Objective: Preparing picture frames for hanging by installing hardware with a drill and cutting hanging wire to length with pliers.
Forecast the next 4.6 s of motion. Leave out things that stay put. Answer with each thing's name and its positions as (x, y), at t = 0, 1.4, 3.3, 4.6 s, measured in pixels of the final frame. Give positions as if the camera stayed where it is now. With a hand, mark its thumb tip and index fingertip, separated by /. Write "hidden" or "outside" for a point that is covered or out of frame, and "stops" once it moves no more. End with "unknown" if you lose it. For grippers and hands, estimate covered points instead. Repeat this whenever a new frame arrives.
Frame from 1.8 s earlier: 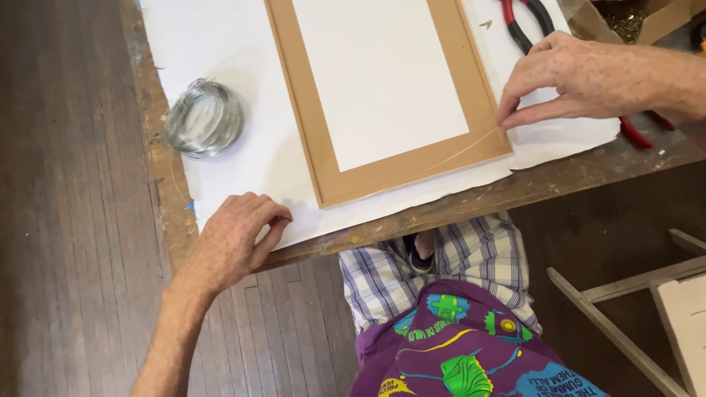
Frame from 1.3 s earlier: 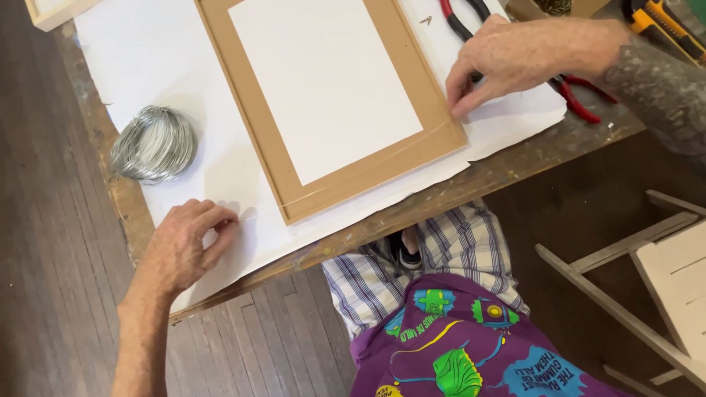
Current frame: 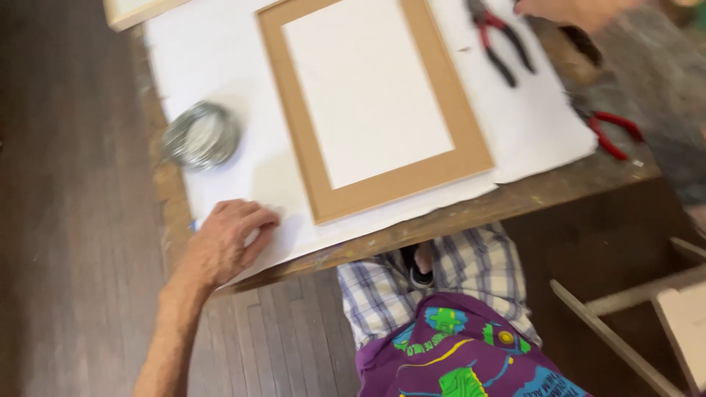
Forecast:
small red-handled needle-nose pliers: (602, 125) hidden hidden (246, 178)
length of thin silver wire: hidden (386, 188) (297, 125) (228, 156)
left hand: (271, 233)/(275, 229) (268, 217)/(269, 216) (256, 198)/(255, 199) (222, 181)/(231, 184)
right hand: (459, 37)/(472, 52) (480, 124)/(485, 128) (488, 166)/(479, 181) (266, 172)/(298, 170)

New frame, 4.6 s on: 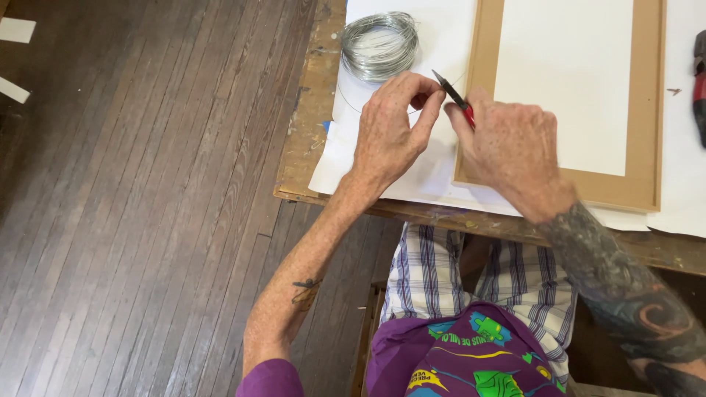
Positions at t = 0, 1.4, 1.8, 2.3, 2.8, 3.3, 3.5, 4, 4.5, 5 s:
small red-handled needle-nose pliers: (461, 104) (578, 34) (649, 41) (666, 146) outside outside stops
length of thin silver wire: (463, 73) (462, 66) (572, 23) (640, 76) (691, 125) (637, 153) (562, 193) (546, 184) stops
left hand: (439, 95)/(438, 103) (429, 76)/(435, 74) (434, 36)/(441, 38) (647, 76)/(632, 94) (618, 121)/(640, 109) (573, 140)/(613, 128) (526, 175)/(538, 168) (452, 151)/(452, 153) (444, 140)/(437, 138) (441, 141)/(435, 135)
right hand: (450, 111)/(479, 125) (474, 50)/(480, 31) (516, 51)/(524, 42) (509, 156)/(512, 152) outside (694, 197)/(666, 198) (673, 208)/(649, 210) (657, 182)/(650, 179) (653, 173)/(655, 163) (661, 181)/(659, 185)

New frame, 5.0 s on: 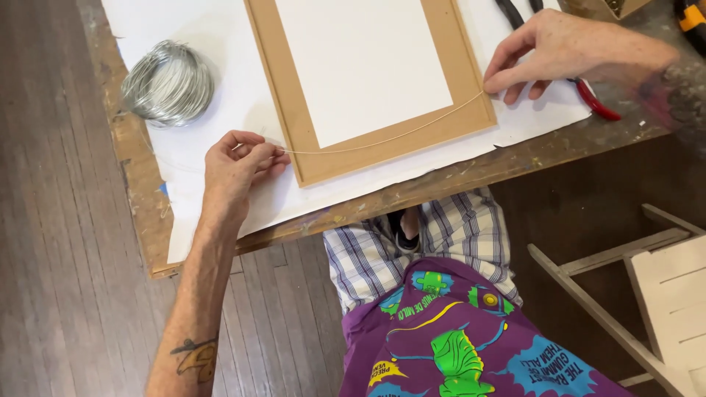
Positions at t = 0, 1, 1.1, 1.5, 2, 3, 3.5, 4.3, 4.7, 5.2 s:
small red-handled needle-nose pliers: (590, 97) (590, 97) (590, 97) (590, 97) (590, 97) (603, 72) (679, 43) (496, 147) (485, 159) (486, 168)
length of thin silver wire: (388, 139) (391, 139) (390, 138) (389, 137) (394, 37) outside outside (503, 79) (534, 41) (549, 36)
left hand: (272, 148)/(262, 146) (271, 145)/(260, 142) (271, 145)/(260, 142) (270, 146)/(261, 142) (442, 271)/(448, 261) (436, 90)/(434, 85) (441, 101)/(439, 70) (485, 158)/(491, 113) (472, 174)/(483, 124) (472, 181)/(486, 128)
right hand: (487, 90)/(490, 93) (491, 92)/(493, 97) (492, 91)/(494, 97) (487, 92)/(500, 95) outside (577, 99)/(599, 55) (678, 55)/(671, 44) (487, 162)/(485, 145) (473, 175)/(474, 146) (474, 182)/(471, 157)

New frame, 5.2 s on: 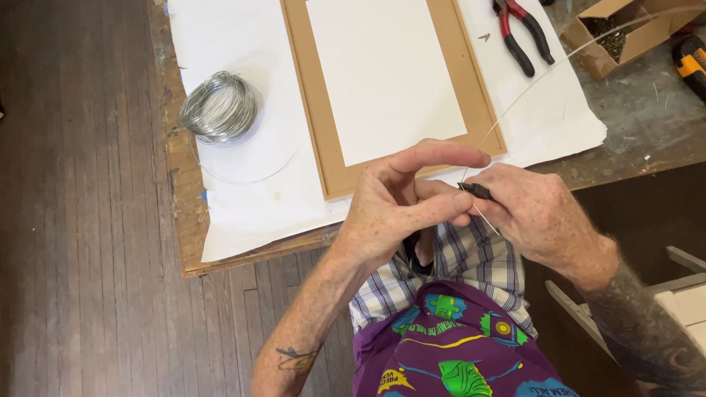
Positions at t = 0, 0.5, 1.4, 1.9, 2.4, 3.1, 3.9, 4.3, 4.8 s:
small red-handled needle-nose pliers: (481, 193) (487, 186) (451, 204) (426, 191) (405, 162) (388, 159) (402, 180) stops
length of thin silver wire: (529, 88) (526, 93) (515, 200) (562, 246) (518, 231) (503, 204) (483, 169) (524, 229) (569, 239)
left hand: (464, 200)/(477, 159) (465, 197)/(444, 140) (467, 219)/(470, 217) (444, 210)/(450, 215) (417, 169)/(422, 196) (400, 166)/(407, 183) (416, 187)/(414, 228) (413, 181)/(410, 210) (417, 183)/(414, 202)
right hand: (472, 206)/(471, 185) (508, 185)/(471, 188) (467, 167)/(455, 156) (447, 148)/(441, 150) (422, 125)/(419, 128) (409, 130)/(398, 121) (404, 117)/(394, 127) (415, 155)/(410, 135) (433, 143)/(432, 138)

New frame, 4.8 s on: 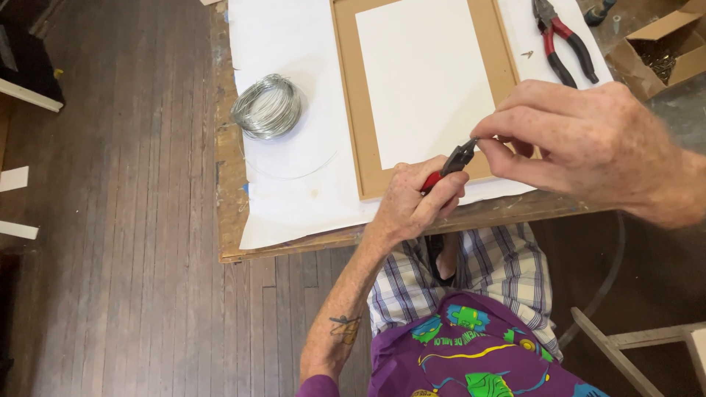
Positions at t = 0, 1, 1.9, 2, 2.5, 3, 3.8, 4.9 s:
small red-handled needle-nose pliers: (450, 168) (453, 169) (450, 171) (450, 172) (451, 165) (453, 169) (464, 173) (467, 168)
length of thin silver wire: (620, 237) (599, 233) (604, 236) (604, 236) (587, 232) (603, 230) (622, 216) (638, 243)
left hand: (462, 176)/(456, 197) (462, 175)/(456, 196) (457, 178)/(458, 179) (456, 178)/(452, 183) (458, 172)/(453, 200) (460, 176)/(455, 202) (469, 184)/(464, 206) (473, 176)/(465, 206)
right hand: (484, 136)/(485, 132) (480, 139)/(481, 152) (486, 155)/(480, 166) (486, 156)/(478, 176) (478, 151)/(482, 132) (486, 147)/(491, 138) (496, 168)/(492, 160) (505, 137)/(502, 129)

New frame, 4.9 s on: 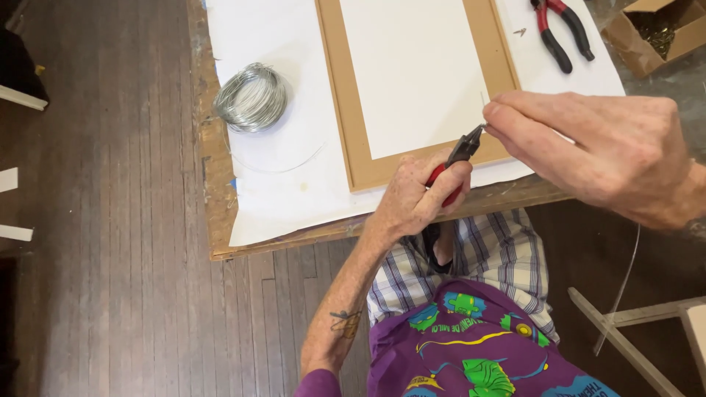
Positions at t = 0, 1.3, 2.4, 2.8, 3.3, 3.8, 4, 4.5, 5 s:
small red-handled needle-nose pliers: (459, 158) (463, 166) (443, 160) (492, 184) (489, 196) (494, 224) (515, 194) (488, 170) (485, 176)
length of thin silver wire: (637, 232) (609, 217) (576, 122) (519, 101) (515, 110) (528, 132) (511, 63) (473, 76) (423, 81)
left hand: (464, 165)/(458, 196) (468, 173)/(465, 197) (446, 168)/(457, 187) (477, 207)/(511, 176) (455, 174)/(461, 177) (466, 183)/(466, 191) (461, 170)/(458, 176) (471, 164)/(470, 166) (470, 170)/(466, 132)
right hand: (497, 123)/(493, 116) (491, 135)/(495, 148) (541, 129)/(532, 94) (476, 192)/(473, 153) (478, 210)/(475, 187) (488, 239)/(465, 251) (498, 207)/(489, 209) (484, 186)/(486, 168) (477, 194)/(499, 200)

